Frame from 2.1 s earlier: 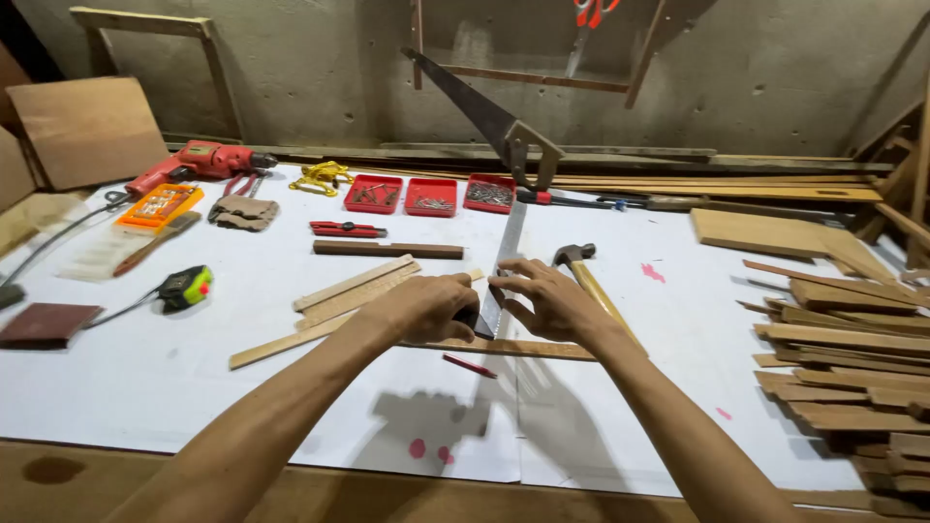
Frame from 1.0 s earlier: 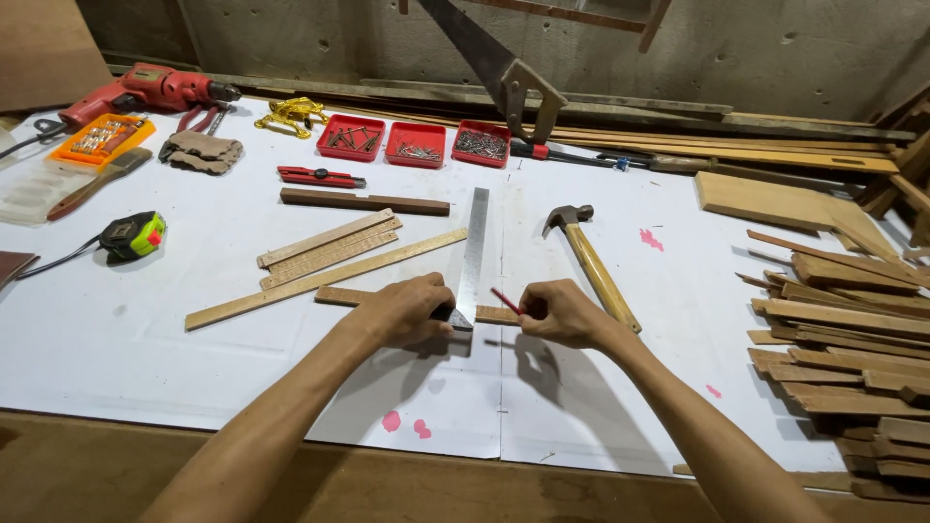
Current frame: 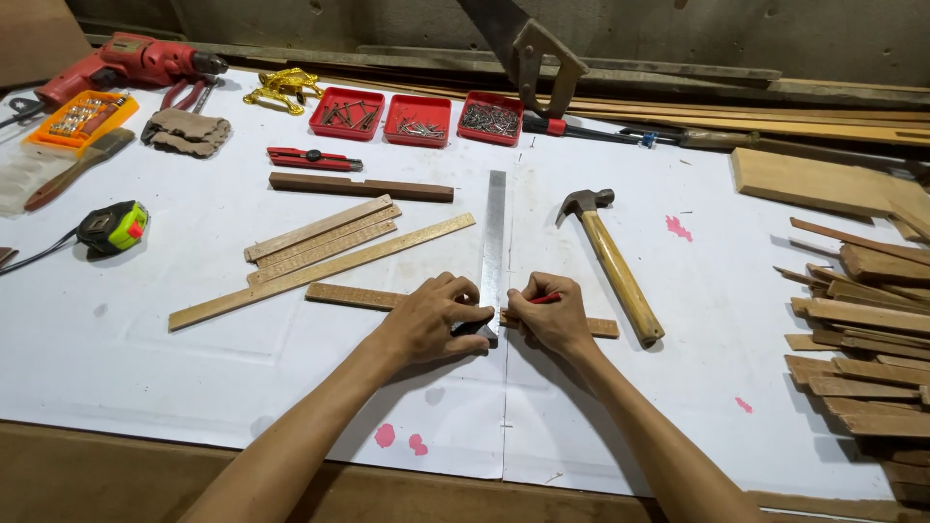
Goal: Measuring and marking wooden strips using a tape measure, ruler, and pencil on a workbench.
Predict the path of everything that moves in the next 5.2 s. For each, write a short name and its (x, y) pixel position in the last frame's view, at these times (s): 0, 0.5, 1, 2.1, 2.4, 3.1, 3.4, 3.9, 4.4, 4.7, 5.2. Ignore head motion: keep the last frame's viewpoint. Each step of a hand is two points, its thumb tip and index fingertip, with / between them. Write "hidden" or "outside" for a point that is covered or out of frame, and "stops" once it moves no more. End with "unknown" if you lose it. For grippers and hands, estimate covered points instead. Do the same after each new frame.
metal try square with black handle: (491, 273) (492, 274) (492, 275) (490, 276) (493, 273) (489, 265) (555, 264) (709, 349) (709, 371) (714, 350) (727, 359)
red pencil: (543, 299) (541, 302) (537, 302) (527, 272) (517, 285) (520, 288) (523, 294) (528, 303) stops
long brown wooden strip: (459, 311) (459, 311) (459, 311) (459, 311) (459, 311) (459, 311) (459, 311) (459, 311) (459, 311) (459, 311) (480, 337)
left hand: (487, 350)/(490, 322) (485, 352)/(489, 323) (485, 350)/(488, 323) (483, 351)/(482, 322) (483, 351)/(474, 326) (475, 350)/(457, 323) (527, 356)/(518, 320) (691, 443)/(677, 403) (688, 453)/(680, 420) (655, 439)/(661, 411) (493, 351)/(493, 325)
right hand: (510, 291)/(525, 312) (506, 298)/(520, 316) (507, 291)/(521, 313) (511, 278)/(520, 281) (520, 293)/(526, 289) (526, 294)/(533, 289) (584, 311)/(586, 282) (750, 411)/(719, 368) (739, 437)/(718, 403) (711, 410)/(698, 382) (545, 345)/(542, 325)

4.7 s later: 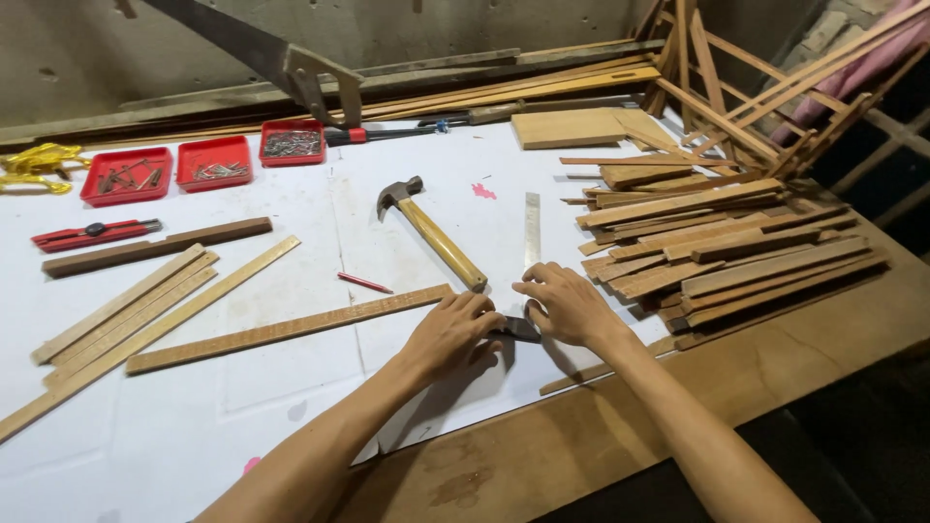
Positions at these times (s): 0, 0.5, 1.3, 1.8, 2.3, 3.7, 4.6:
long brown wooden strip: (295, 327) (326, 321) (246, 331) (215, 334) (206, 327) (220, 332) (226, 330)
left hand: (500, 345)/(497, 321) (347, 334)/(340, 312) (240, 348)/(236, 337) (199, 349)/(193, 343) (184, 338)/(178, 338) (188, 344)/(179, 345) (207, 357)/(181, 336)
right hand: (531, 305)/(516, 288) (390, 310)/(383, 294) (313, 302)/(302, 285) (268, 302)/(261, 294) (246, 298)/(230, 278) (249, 305)/(239, 288) (242, 308)/(241, 283)

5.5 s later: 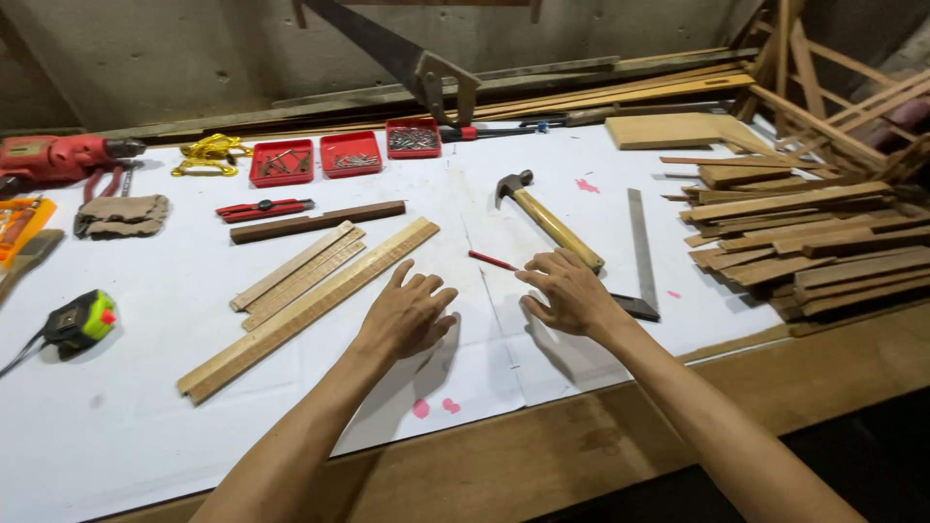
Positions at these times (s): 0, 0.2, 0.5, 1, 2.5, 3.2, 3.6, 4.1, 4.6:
red pencil: (494, 261) (494, 261) (494, 261) (516, 260) (628, 270) stops
left hand: (452, 322)/(449, 298) (479, 311)/(481, 299) (499, 297)/(491, 294) (498, 262)/(498, 246) (614, 286)/(601, 290) (596, 319)/(602, 287) (517, 319)/(512, 299) (374, 377)/(366, 350) (273, 427)/(260, 392)
right hand: (525, 301)/(522, 278) (552, 299)/(549, 281) (548, 290)/(547, 277) (527, 266)/(540, 265) (646, 285)/(642, 272) (654, 302)/(657, 303) (569, 299)/(568, 286) (438, 329)/(426, 307) (322, 366)/(308, 347)

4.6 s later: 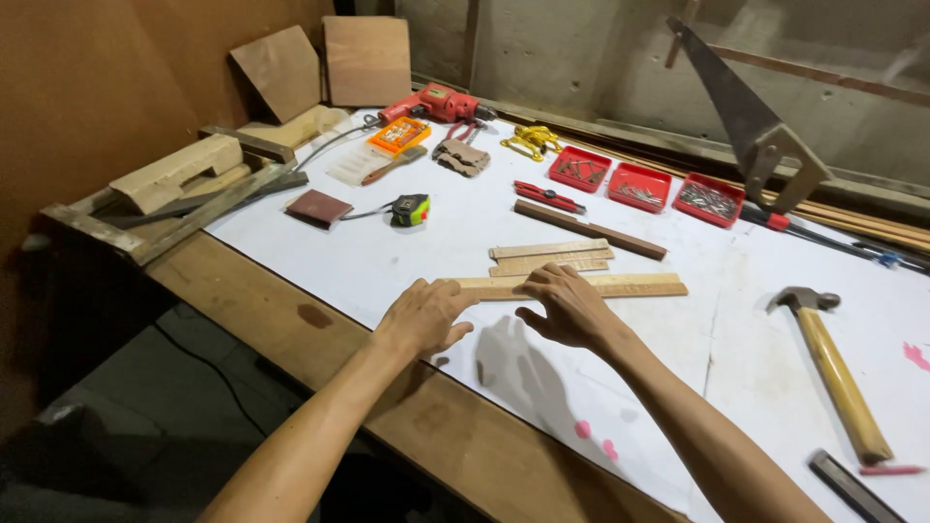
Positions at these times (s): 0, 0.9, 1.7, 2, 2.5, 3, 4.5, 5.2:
black and green tape measure: (410, 211) (410, 220) (444, 215) (513, 233) (594, 260) (599, 265) (550, 292) (540, 292)
left hand: (467, 329)/(473, 301) (397, 220)/(391, 178) (427, 212)/(433, 174) (487, 238)/(508, 199) (603, 262)/(604, 255) (627, 255)/(613, 267) (590, 250)/(567, 268) (579, 254)/(561, 270)
right hand: (519, 313)/(518, 293) (420, 199)/(413, 182) (432, 213)/(441, 175) (505, 229)/(515, 199) (609, 258)/(612, 249) (655, 254)/(657, 254) (681, 268)/(684, 270) (680, 269)/(678, 270)

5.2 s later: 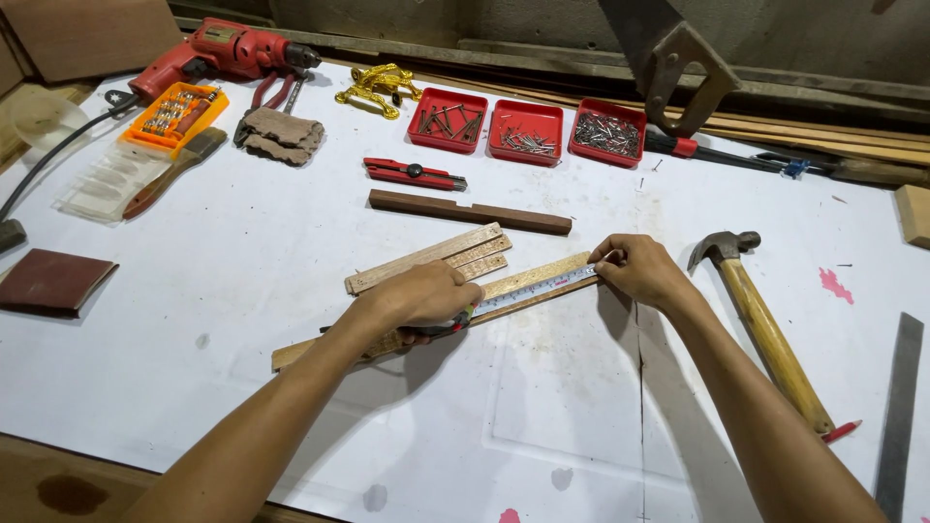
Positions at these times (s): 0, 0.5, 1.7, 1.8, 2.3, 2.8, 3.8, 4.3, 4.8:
black and green tape measure: (440, 318) (441, 314) (436, 313) (437, 312) (447, 304) (436, 297) (429, 306) (455, 297) (347, 354)
left hand: (473, 295)/(456, 314) (476, 285)/(451, 317) (471, 285)/(445, 319) (470, 285)/(443, 318) (474, 273)/(461, 304) (461, 264)/(441, 298) (460, 288)/(453, 291) (470, 342)/(461, 289) (351, 393)/(324, 355)
right hand: (599, 268)/(596, 267) (601, 267)/(599, 265) (598, 280)/(597, 261) (601, 281)/(597, 264) (607, 261)/(604, 258) (588, 252)/(587, 253) (609, 266)/(614, 268) (581, 308)/(589, 303) (373, 374)/(368, 340)

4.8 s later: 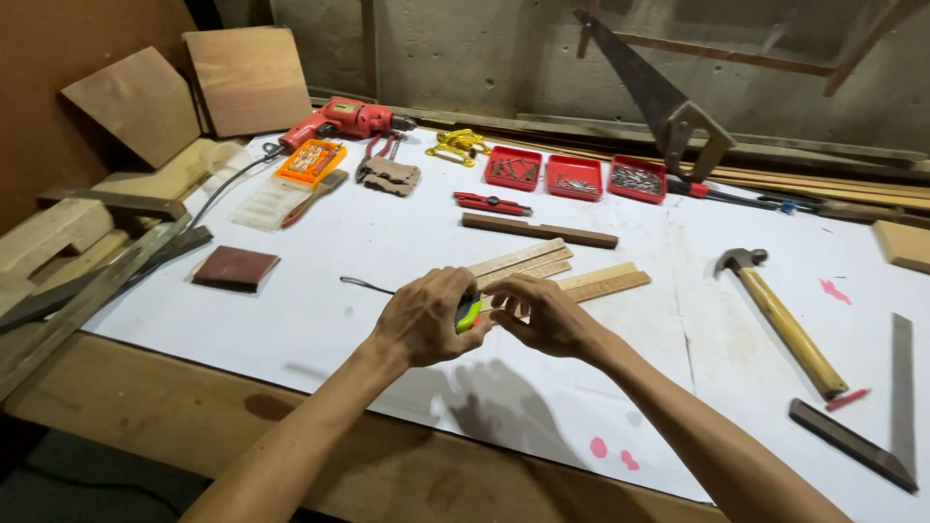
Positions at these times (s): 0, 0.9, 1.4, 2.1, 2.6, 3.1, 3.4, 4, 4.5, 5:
black and green tape measure: (466, 309) (374, 254) (375, 263) (364, 254) (364, 254) (364, 254) hidden hidden hidden hidden
left hand: (485, 322)/(466, 296) (383, 266)/(363, 252) (390, 275)/(370, 260) (416, 299)/(396, 301) (592, 326)/(581, 311) (756, 434)/(768, 401) (837, 475)/(857, 443) outside outside outside
right hand: (492, 318)/(487, 295) (396, 272)/(388, 232) (402, 277)/(391, 240) (490, 312)/(513, 315) (678, 376)/(693, 385) (888, 509)/(894, 494) outside outside outside outside

